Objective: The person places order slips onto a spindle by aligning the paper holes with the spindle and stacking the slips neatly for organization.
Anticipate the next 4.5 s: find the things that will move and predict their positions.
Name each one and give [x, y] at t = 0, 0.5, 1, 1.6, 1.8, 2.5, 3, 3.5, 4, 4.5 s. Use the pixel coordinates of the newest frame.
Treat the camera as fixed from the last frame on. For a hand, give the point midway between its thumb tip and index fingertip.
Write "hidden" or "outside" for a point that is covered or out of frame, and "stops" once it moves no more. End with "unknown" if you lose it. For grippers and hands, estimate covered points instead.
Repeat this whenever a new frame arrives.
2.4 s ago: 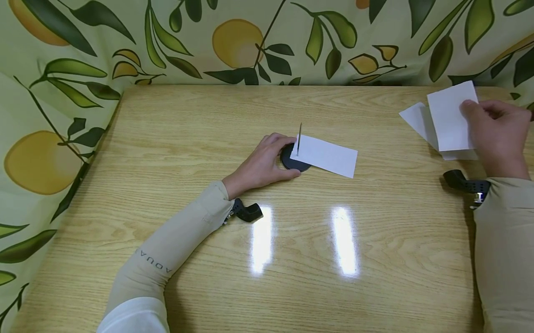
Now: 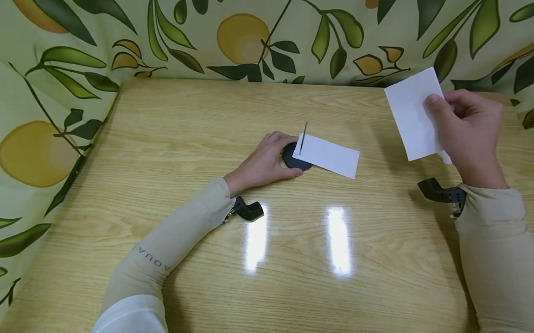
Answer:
white paper order slip: [417, 114] [406, 117] [388, 119] [365, 120] [357, 121] [345, 130] [345, 128] [346, 109] [349, 118] [350, 123]
left hand: [303, 155] [303, 154] [303, 154] [303, 154] [302, 153] [297, 104] [306, 116] [301, 108] [302, 118] [304, 123]
right hand: [437, 100] [426, 103] [405, 103] [381, 104] [372, 104] [358, 114] [360, 116] [383, 111] [386, 113] [388, 119]

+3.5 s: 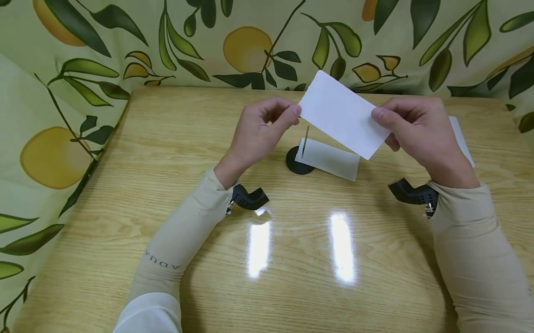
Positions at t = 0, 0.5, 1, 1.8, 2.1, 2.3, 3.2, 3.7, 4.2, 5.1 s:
white paper order slip: [344, 114] [347, 123] [349, 127] [346, 129] [346, 129] [345, 130] [345, 136] [344, 137] [341, 141] [336, 147]
left hand: [302, 113] [303, 122] [305, 128] [305, 129] [305, 129] [304, 129] [303, 133] [303, 137] [300, 142] [300, 150]
right hand: [379, 116] [383, 118] [384, 124] [379, 128] [378, 128] [378, 129] [374, 129] [373, 133] [372, 138] [366, 145]

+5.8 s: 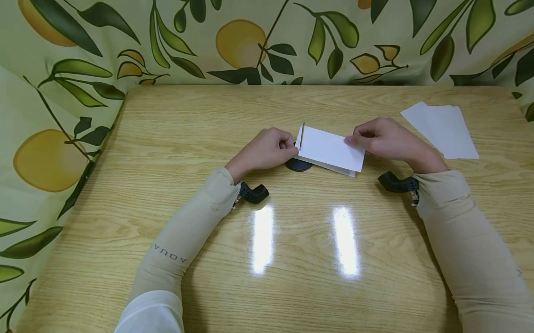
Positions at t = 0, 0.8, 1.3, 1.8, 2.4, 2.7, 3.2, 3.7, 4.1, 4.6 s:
right hand: [357, 144] [353, 149] [354, 152] [366, 146] [391, 129] [411, 124] [431, 122] [444, 120] [455, 116] [461, 120]

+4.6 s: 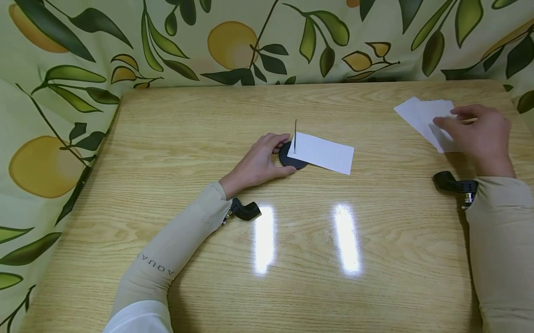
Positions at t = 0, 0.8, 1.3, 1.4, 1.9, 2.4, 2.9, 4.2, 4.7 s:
white paper order slip: [436, 125] [439, 124] [442, 123] [443, 123] [448, 125] [447, 125] [448, 125] [449, 127] [442, 129]

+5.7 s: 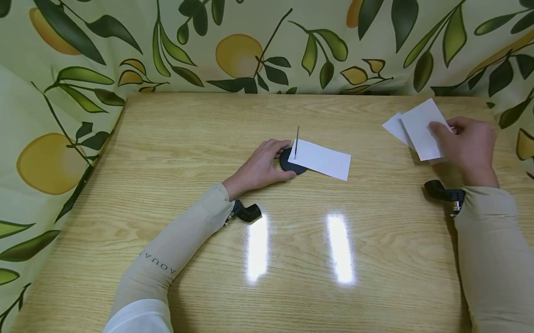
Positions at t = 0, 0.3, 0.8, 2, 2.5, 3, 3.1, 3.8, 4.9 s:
white paper order slip: [426, 130] [423, 128] [417, 127] [385, 129] [373, 128] [368, 126] [366, 125] [351, 130] [335, 123]
right hand: [445, 122] [444, 121] [436, 122] [400, 122] [388, 121] [382, 119] [380, 119] [366, 123] [370, 125]

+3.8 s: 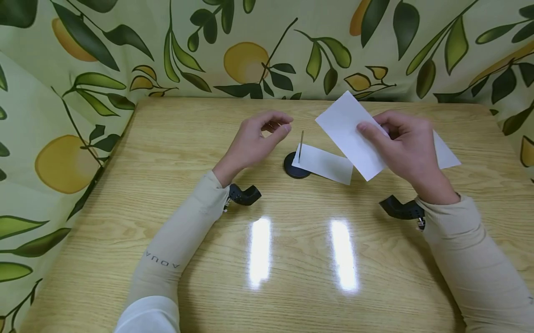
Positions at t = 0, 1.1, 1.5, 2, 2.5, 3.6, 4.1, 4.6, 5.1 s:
white paper order slip: [354, 134] [339, 128] [338, 133] [337, 135] [336, 136] [335, 137] stops
left hand: [294, 124] [300, 123] [299, 129] [298, 132] [298, 131] [298, 134] stops
right hand: [368, 128] [373, 130] [371, 132] [369, 133] [366, 135] [364, 138] stops

